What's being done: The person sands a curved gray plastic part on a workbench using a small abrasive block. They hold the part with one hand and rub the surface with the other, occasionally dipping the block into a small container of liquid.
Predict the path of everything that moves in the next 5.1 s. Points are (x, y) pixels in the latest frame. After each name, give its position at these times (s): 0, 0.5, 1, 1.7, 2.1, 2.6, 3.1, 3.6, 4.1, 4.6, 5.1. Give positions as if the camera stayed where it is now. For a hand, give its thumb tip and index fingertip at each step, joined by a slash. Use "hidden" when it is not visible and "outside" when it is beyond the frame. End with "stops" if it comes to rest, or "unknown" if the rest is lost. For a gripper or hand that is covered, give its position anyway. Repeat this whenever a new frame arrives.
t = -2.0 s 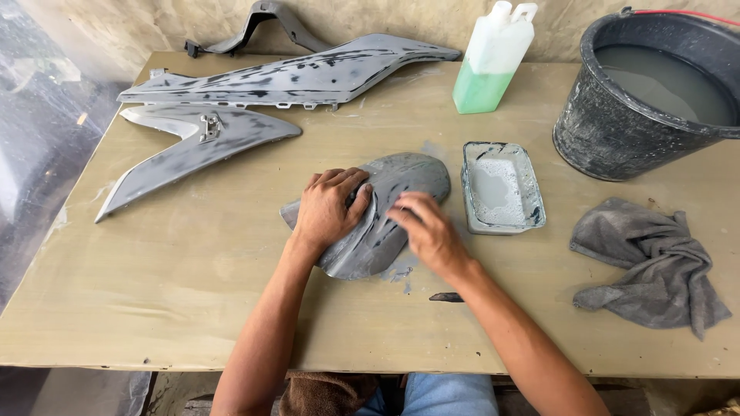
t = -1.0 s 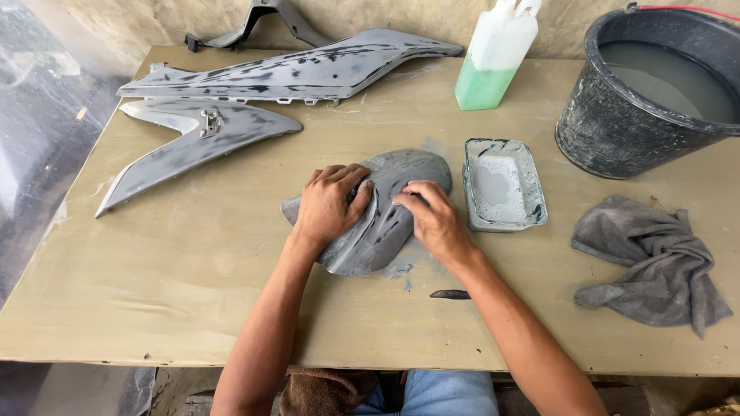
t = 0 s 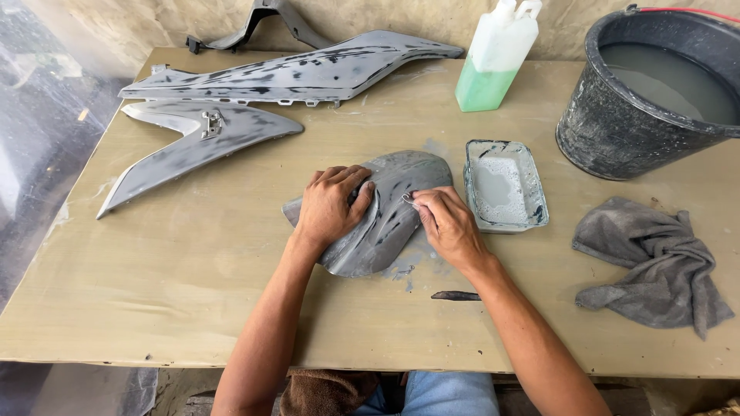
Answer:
small abrasive block: (408, 199) (413, 193) (407, 191) (379, 224) (379, 228) (387, 212) (395, 197) (388, 210) (380, 224) (384, 222) hidden
right hand: (417, 205)/(415, 205) (427, 203)/(414, 195) (418, 205)/(404, 202) (393, 235)/(376, 234) (394, 238)/(374, 238) (407, 215)/(389, 211) (407, 209)/(392, 203) (399, 222)/(385, 217) (388, 241)/(373, 235) (401, 232)/(380, 231) (416, 210)/(397, 202)

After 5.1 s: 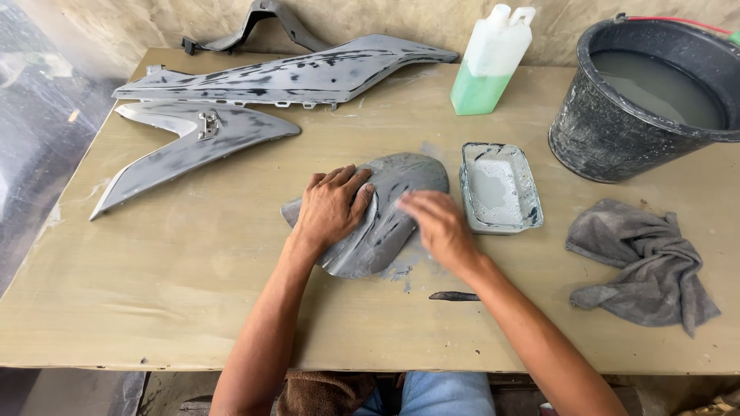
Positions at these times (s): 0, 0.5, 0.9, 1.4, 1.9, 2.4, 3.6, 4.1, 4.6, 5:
right hand: (416, 211)/(397, 203) (408, 225)/(391, 220) (398, 237)/(378, 233) (401, 231)/(383, 229) (415, 212)/(397, 203) (396, 236)/(378, 232) (381, 282)/(382, 228) (426, 240)/(410, 208) (420, 241)/(412, 210) (401, 245)/(411, 207)

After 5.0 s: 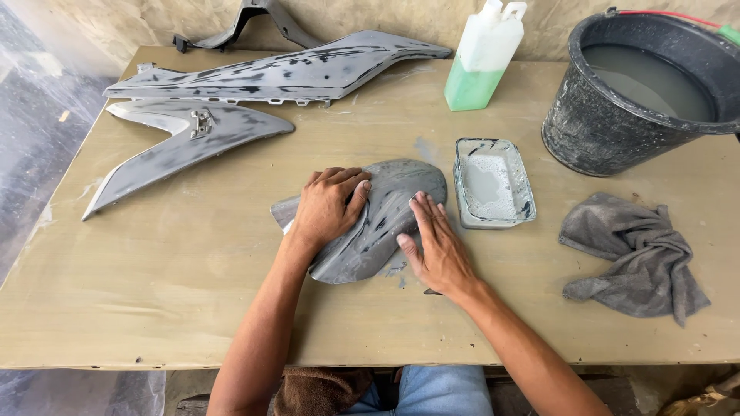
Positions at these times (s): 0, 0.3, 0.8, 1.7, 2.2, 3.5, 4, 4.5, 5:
left hand: (366, 184)/(369, 178) (366, 185)/(370, 179) (367, 186)/(371, 179) (367, 183)/(371, 177) (367, 183)/(371, 177) (367, 183)/(371, 178) (366, 183)/(370, 177) (368, 186)/(373, 177) (382, 257)/(366, 175)
right hand: (398, 240)/(409, 201) (401, 235)/(400, 199) (394, 244)/(392, 210) (484, 180)/(474, 167) (480, 175)/(478, 168) (366, 267)/(374, 206) (366, 279)/(371, 222) (368, 276)/(372, 222) (378, 271)/(378, 218)

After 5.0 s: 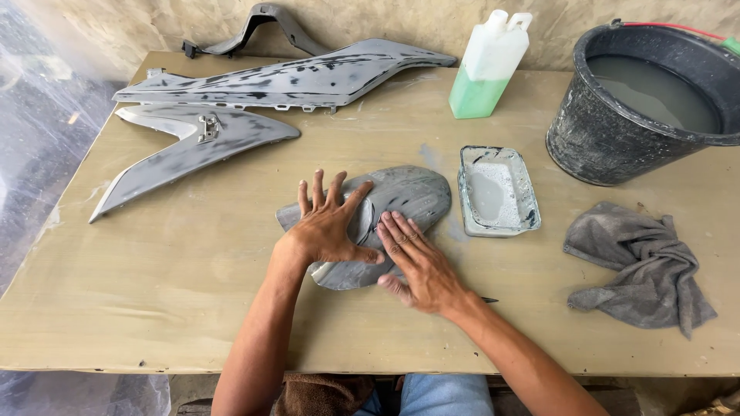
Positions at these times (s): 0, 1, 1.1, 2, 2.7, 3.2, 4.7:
rounded gray plastic cover: (368, 224) (362, 221) (362, 223) (358, 224) (357, 225) (354, 223) (358, 208)
left hand: (382, 265)/(366, 184) (363, 274)/(351, 184) (357, 277)/(352, 183) (355, 275)/(357, 185) (358, 226)/(357, 188) (336, 196)/(342, 176) (338, 188)/(345, 170)
right hand: (378, 279)/(378, 226) (406, 225)/(417, 192) (402, 228)/(419, 195) (408, 249)/(413, 209) (392, 261)/(392, 215) (409, 275)/(404, 230) (382, 262)/(373, 218)

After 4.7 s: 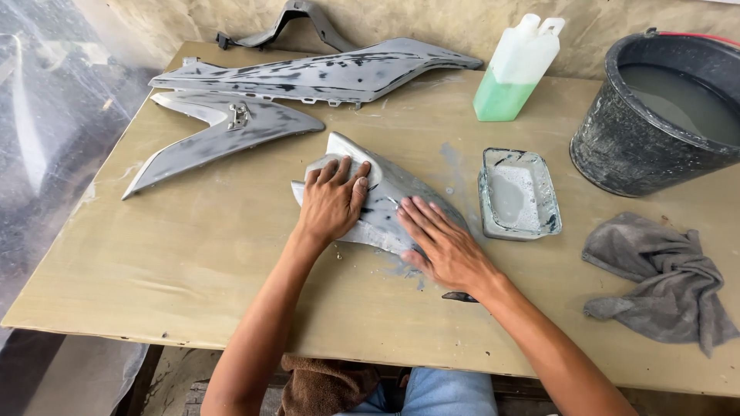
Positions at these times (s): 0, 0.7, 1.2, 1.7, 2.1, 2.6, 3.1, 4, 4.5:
right hand: (402, 254)/(396, 210) (416, 274)/(408, 232) (397, 265)/(387, 223) (380, 251)/(376, 210) (417, 277)/(411, 236) (426, 291)/(419, 249) (405, 269)/(393, 231) (376, 266)/(370, 227) (399, 278)/(392, 241)

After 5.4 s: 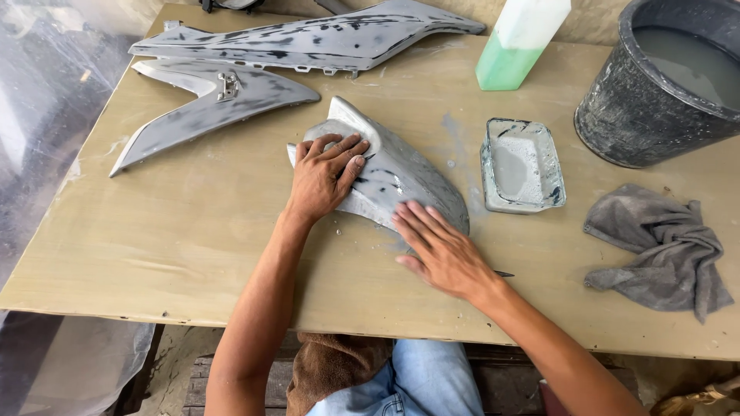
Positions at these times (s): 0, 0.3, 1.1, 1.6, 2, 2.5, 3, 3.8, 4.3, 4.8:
rounded gray plastic cover: (378, 177) (377, 175) (377, 172) (380, 168) (378, 165) (387, 158) (393, 156) (393, 151) stops
left hand: (363, 159)/(371, 143) (363, 158)/(371, 143) (364, 159)/(373, 143) (365, 156)/(373, 140) (366, 154)/(373, 137) (375, 143)/(384, 133) (379, 139)/(386, 139) (379, 127)/(369, 141) stops
right hand: (397, 257)/(392, 215) (400, 253)/(400, 210) (406, 246)/(403, 202) (396, 229)/(393, 185) (417, 246)/(415, 202) (432, 254)/(429, 210) (435, 258)/(429, 217) (399, 216)/(399, 173) (402, 216)/(402, 174) (411, 221)/(413, 180)

